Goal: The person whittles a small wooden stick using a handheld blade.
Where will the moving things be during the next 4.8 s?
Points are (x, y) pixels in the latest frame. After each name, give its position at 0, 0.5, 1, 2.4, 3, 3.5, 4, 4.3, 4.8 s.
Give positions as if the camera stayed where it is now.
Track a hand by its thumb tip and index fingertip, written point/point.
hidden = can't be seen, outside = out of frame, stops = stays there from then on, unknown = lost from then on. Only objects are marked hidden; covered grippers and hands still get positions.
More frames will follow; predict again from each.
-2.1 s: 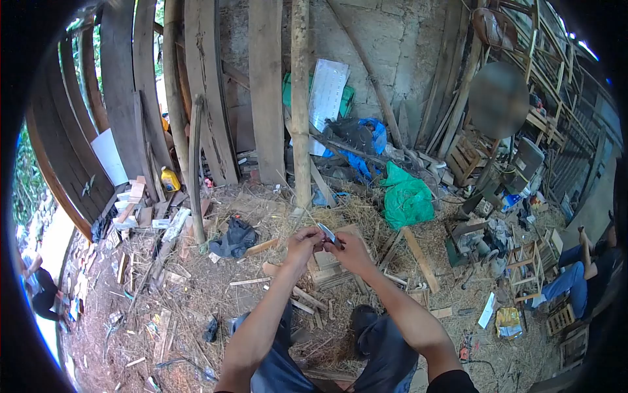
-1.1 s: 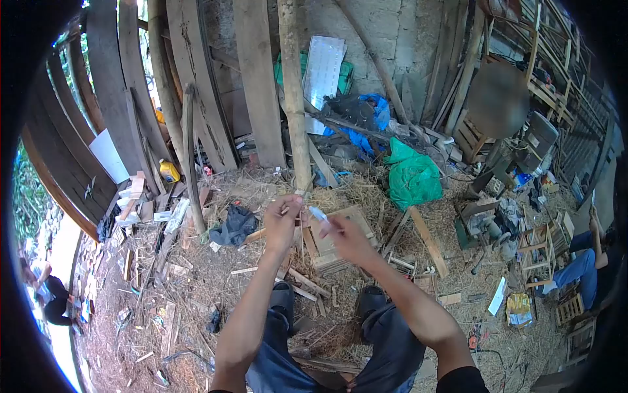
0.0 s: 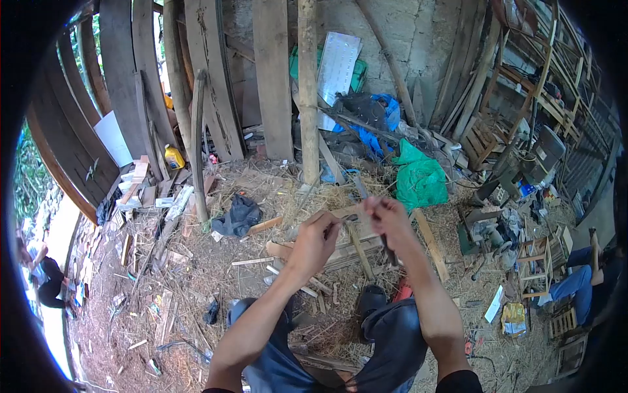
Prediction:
knife with dark handle: (376, 218) (351, 221) (380, 221) (355, 223) (355, 229) (366, 220) (370, 218) (412, 212) (363, 221)
thin wooden stick: (341, 220) (340, 218) (330, 224) (332, 216) (322, 219) (333, 224) (326, 227) (307, 227) (312, 215)
left hand: (339, 225)/(337, 222) (338, 221)/(337, 217) (328, 229)/(327, 223) (329, 222)/(325, 221) (319, 221)/(318, 222) (328, 229)/(326, 229) (322, 228)/(320, 228) (307, 231)/(307, 232) (306, 221)/(307, 223)
right hand: (371, 200)/(369, 208) (350, 209)/(347, 217) (377, 196)/(372, 201) (349, 206)/(343, 211) (351, 209)/(345, 207) (358, 201)/(354, 208) (366, 200)/(360, 206) (409, 181)/(403, 188) (359, 204)/(353, 197)

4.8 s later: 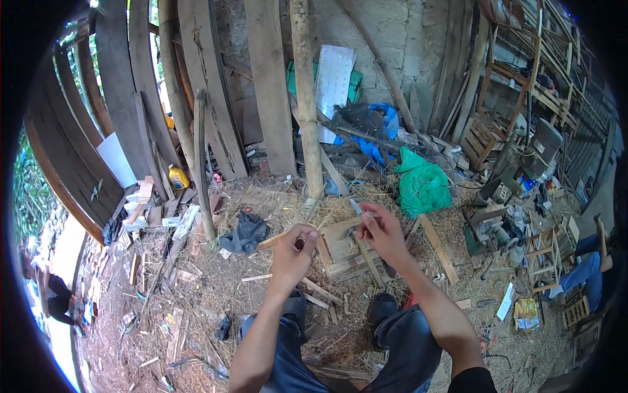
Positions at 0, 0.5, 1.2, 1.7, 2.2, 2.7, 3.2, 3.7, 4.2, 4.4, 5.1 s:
knife with dark handle: (369, 230) (356, 237) (362, 242) (377, 230) (364, 236) (412, 235) (428, 223) (397, 222) (388, 227) (384, 225) (376, 217)
thin wooden stick: (320, 227) (334, 238) (341, 236) (345, 235) (353, 240) (390, 239) (348, 230) (353, 217) (371, 230) (370, 229) (368, 218)
left hand: (314, 234)/(315, 236) (331, 241)/(331, 241) (335, 241)/(332, 239) (340, 243)/(337, 241) (348, 244)/(347, 241) (382, 245)/(380, 244) (346, 235)/(343, 234) (354, 221)/(351, 218) (368, 236)/(367, 234) (367, 234)/(366, 232) (367, 219)/(366, 218)
right hand: (365, 214)/(358, 207) (350, 224)/(347, 228) (359, 220)/(353, 225) (367, 210)/(364, 219) (358, 229)/(356, 235) (408, 217)/(402, 222) (425, 207)/(420, 213) (391, 203)/(388, 200) (387, 220)/(383, 220) (382, 219)/(379, 220) (374, 212)/(371, 213)

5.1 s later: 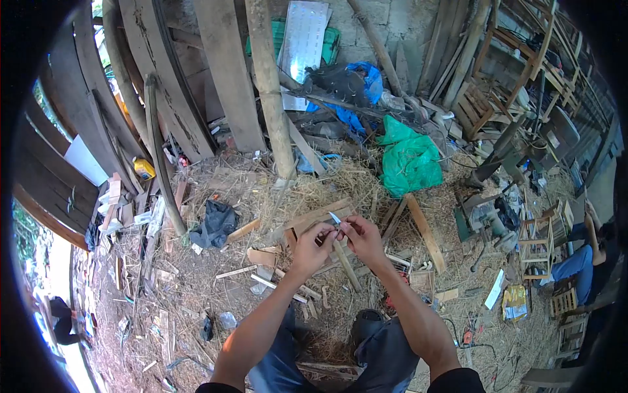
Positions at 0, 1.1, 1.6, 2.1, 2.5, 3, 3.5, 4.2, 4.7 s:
knife with dark handle: (346, 231) (323, 231) (318, 235) (329, 239) (337, 234) (343, 224) (364, 224) (359, 235) (351, 230)
thin wooden stick: (337, 232) (313, 231) (308, 235) (320, 237) (326, 233) (321, 234) (297, 238) (311, 237) (323, 236)
left hand: (334, 234)/(334, 232) (309, 236)/(309, 234) (306, 238)/(306, 233) (317, 241)/(316, 238) (322, 238)/(321, 236) (316, 239)/(313, 237) (294, 240)/(291, 238) (307, 241)/(306, 238) (321, 239)/(318, 238)
right hand: (343, 225)/(340, 225) (319, 228)/(317, 227) (315, 233)/(312, 234) (329, 233)/(326, 233) (334, 229)/(330, 232) (340, 214)/(338, 222) (363, 211)/(355, 208) (357, 214)/(352, 208) (344, 216)/(340, 219)

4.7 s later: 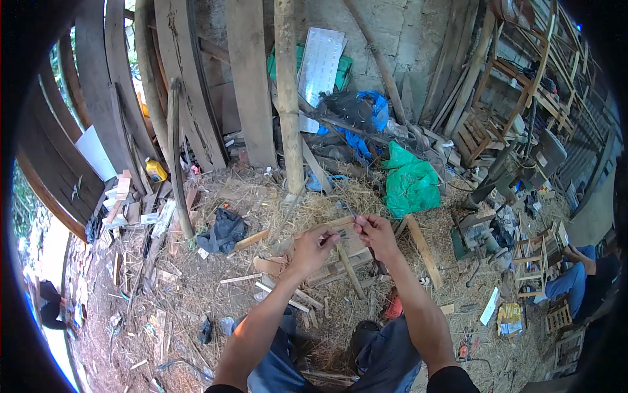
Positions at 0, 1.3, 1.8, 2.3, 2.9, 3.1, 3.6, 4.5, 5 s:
knife with dark handle: (363, 232) (359, 231) (362, 257) (373, 245) (418, 231) (387, 239) (352, 236) (384, 260) (420, 234)
thin wooden stick: (339, 235) (344, 234) (337, 248) (344, 250) (296, 251) (316, 261) (318, 256) (371, 254) (351, 240)
left hand: (338, 238)/(335, 237) (339, 236)/(336, 235) (333, 253)/(332, 250) (337, 256)/(337, 252) (292, 256)/(293, 256) (313, 263)/(313, 261) (311, 266)/(308, 261) (366, 265)/(361, 263) (346, 241)/(343, 239)
right hand: (358, 219)/(355, 222) (356, 223)/(353, 231) (357, 240)/(347, 242) (369, 233)/(363, 243) (413, 220)/(406, 216) (383, 233)/(376, 219) (355, 229)/(350, 230) (381, 244)/(376, 249) (417, 214)/(411, 210)

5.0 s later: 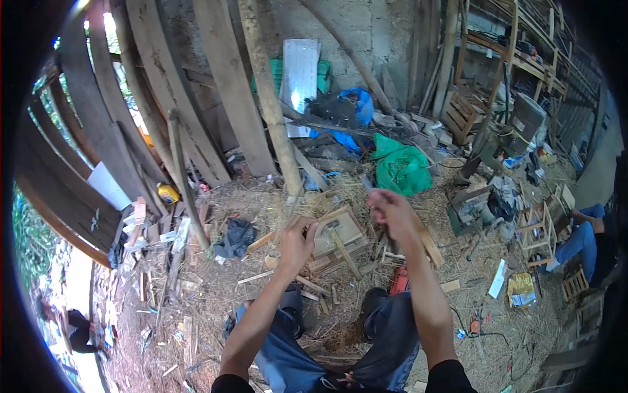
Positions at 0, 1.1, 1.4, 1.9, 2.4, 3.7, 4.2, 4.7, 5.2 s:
knife with dark handle: (381, 212) (351, 214) (388, 207) (345, 219) (360, 212) (361, 216) (334, 239) (372, 211) (336, 239)
thin wooden stick: (320, 224) (322, 222) (304, 223) (319, 219) (320, 220) (311, 238) (317, 235) (314, 238) (320, 232)
left hand: (316, 225)/(314, 224) (320, 223)/(318, 221) (304, 224)/(303, 221) (314, 223)/(312, 221) (319, 227)/(319, 224) (308, 239)/(306, 235) (313, 238)/(311, 236) (310, 241)/(311, 240) (312, 238)/(315, 239)
right hand: (374, 195)/(370, 193) (347, 201)/(343, 205) (385, 186)/(381, 186) (342, 205)/(338, 204) (355, 198)/(350, 203) (359, 202)/(352, 202) (327, 227)/(324, 227) (367, 198)/(362, 200) (327, 225)/(325, 227)

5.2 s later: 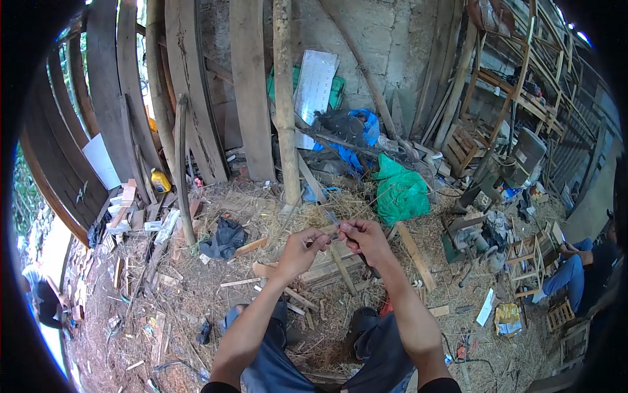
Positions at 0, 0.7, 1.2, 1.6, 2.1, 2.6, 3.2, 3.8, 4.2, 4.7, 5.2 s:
knife with dark handle: (350, 242) (408, 227) (369, 224) (341, 236) (372, 223) (387, 223) (338, 233) (352, 227) (414, 226) (329, 234) (370, 224)
thin wooden stick: (335, 233) (310, 243) (304, 223) (311, 226) (266, 214) (320, 239) (328, 236) (342, 228) (324, 245) (322, 227) (331, 234)
left hand: (326, 238)/(328, 240) (311, 243)/(311, 246) (303, 221)/(306, 222) (309, 222)/(311, 223) (263, 207)/(267, 207) (319, 243)/(320, 241) (329, 236)/(333, 237) (337, 237)/(341, 237) (322, 246)/(325, 246) (322, 230)/(322, 229) (329, 235)/(331, 236)
right hand: (343, 226)/(340, 229) (412, 200)/(408, 203) (358, 223)/(361, 220) (327, 238)/(325, 235) (361, 222)/(361, 225) (381, 203)/(378, 211) (335, 230)/(331, 231) (349, 221)/(346, 226) (412, 201)/(407, 200) (328, 228)/(323, 223) (359, 209)/(355, 212)

